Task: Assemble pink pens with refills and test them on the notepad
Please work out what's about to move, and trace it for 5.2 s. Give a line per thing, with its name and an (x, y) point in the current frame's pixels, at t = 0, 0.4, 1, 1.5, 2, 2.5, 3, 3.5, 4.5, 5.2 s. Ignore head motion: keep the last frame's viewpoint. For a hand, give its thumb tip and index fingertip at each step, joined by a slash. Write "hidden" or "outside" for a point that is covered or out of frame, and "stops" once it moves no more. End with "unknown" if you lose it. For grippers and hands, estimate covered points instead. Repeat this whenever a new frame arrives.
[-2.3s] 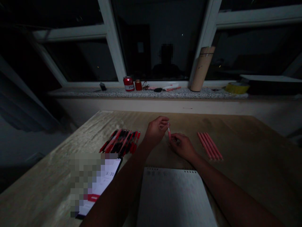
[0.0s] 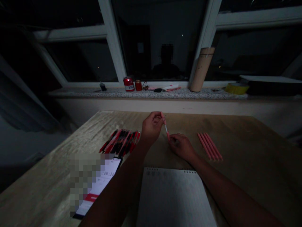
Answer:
pink pen barrel piece: (163, 118) (165, 119) (168, 123) stops
left hand: (165, 119)/(163, 116) (167, 121)/(165, 118) (169, 125)/(168, 122) (168, 126)/(169, 123) (170, 129)/(167, 124) stops

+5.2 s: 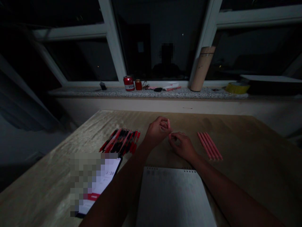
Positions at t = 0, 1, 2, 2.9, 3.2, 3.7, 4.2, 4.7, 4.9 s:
pink pen with refill: (170, 132) (170, 132) (169, 132) (171, 132) (167, 133) (168, 133) (168, 133) (175, 132) (176, 133)
left hand: (170, 130)/(168, 122) (171, 128)/(171, 128) (171, 126)/(170, 125) (162, 132)/(162, 138) (159, 129)/(156, 137) (158, 127)/(155, 139) (158, 128)/(156, 137) (166, 134)/(163, 140) (169, 139)/(165, 139)
right hand: (171, 140)/(169, 138) (171, 140)/(169, 139) (171, 142)/(169, 140) (182, 130)/(181, 131) (178, 132)/(177, 131) (177, 134)/(177, 133) (178, 132)/(179, 134) (186, 126)/(183, 129) (191, 124)/(181, 130)

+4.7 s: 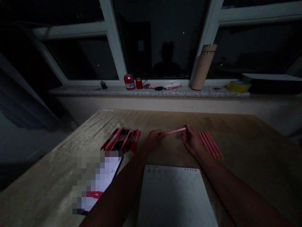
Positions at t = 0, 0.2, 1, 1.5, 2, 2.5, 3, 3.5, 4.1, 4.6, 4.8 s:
pink pen with refill: (176, 131) (177, 131) (178, 133) (177, 133) (176, 134) (185, 145) (192, 158) stops
left hand: (167, 133)/(164, 139) (169, 138)/(165, 138) (170, 137)/(166, 137) (170, 137)/(166, 136) (170, 137)/(166, 137) (169, 142)/(168, 139) (175, 146)/(174, 146) stops
right hand: (187, 125)/(184, 128) (192, 123)/(182, 128) (193, 124)/(186, 131) (194, 124)/(187, 132) (187, 125)/(179, 132) (179, 144)/(174, 146) (174, 162)/(183, 165) (173, 165)/(182, 167) (175, 164)/(184, 165) stops

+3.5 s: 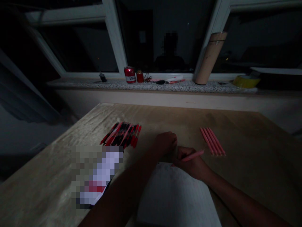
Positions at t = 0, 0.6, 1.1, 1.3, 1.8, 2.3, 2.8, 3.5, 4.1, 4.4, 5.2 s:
pink pen with refill: (190, 158) (191, 156) (190, 155) (191, 155) (190, 157) (194, 155) (191, 158) (191, 158) (198, 145) (199, 140) (194, 138)
left hand: (175, 142)/(174, 144) (176, 142)/(174, 143) (176, 142)/(174, 143) (175, 142)/(174, 143) (175, 142)/(174, 143) (176, 142)/(175, 142) (176, 142)/(174, 142) (176, 142)/(174, 143) (180, 138)/(176, 142) (185, 144)/(181, 146) (182, 144)/(180, 142)
right hand: (173, 161)/(183, 163) (175, 159)/(184, 162) (175, 160)/(185, 162) (175, 159)/(184, 162) (174, 161)/(183, 164) (177, 156)/(185, 161) (176, 160)/(184, 164) (177, 162)/(183, 165) (182, 145)/(189, 150) (188, 137)/(190, 144) (213, 130)/(200, 139)

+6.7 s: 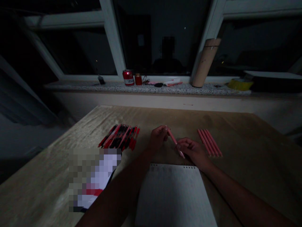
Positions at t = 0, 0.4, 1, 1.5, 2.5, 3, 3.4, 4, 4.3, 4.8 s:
pink pen with refill: (176, 143) (178, 140) (205, 136) (218, 138) (218, 141) stops
left hand: (168, 128)/(170, 132) (169, 128)/(171, 134) (178, 143)/(176, 145) (178, 145)/(178, 146) (178, 146)/(177, 146) (178, 146)/(178, 147) (177, 146)/(177, 147) (170, 144)/(174, 139) (160, 136)/(163, 131) (153, 131)/(152, 127)
right hand: (179, 147)/(178, 146) (180, 144)/(178, 141) (204, 137)/(204, 138) (220, 142)/(222, 145) (219, 145)/(221, 148) (219, 144)/(221, 148) unknown

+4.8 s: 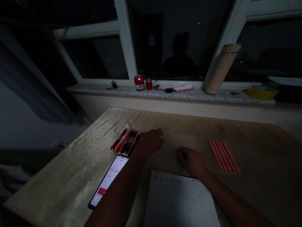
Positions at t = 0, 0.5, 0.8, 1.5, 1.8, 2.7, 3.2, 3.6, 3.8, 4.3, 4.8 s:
black pen: hidden hidden hidden (136, 132) (128, 139) hidden hidden hidden hidden hidden (126, 141)
pink pen: hidden hidden hidden hidden hidden hidden hidden hidden hidden (144, 133) (166, 133)
left hand: (162, 139)/(162, 135) (129, 134)/(125, 135) (137, 141)/(128, 134) (138, 136)/(134, 132) (134, 135)/(130, 135) (137, 138)/(135, 137) (139, 137)/(135, 135) (141, 138)/(137, 135) (143, 139)/(138, 136) (146, 140)/(141, 137) (165, 138)/(163, 144)

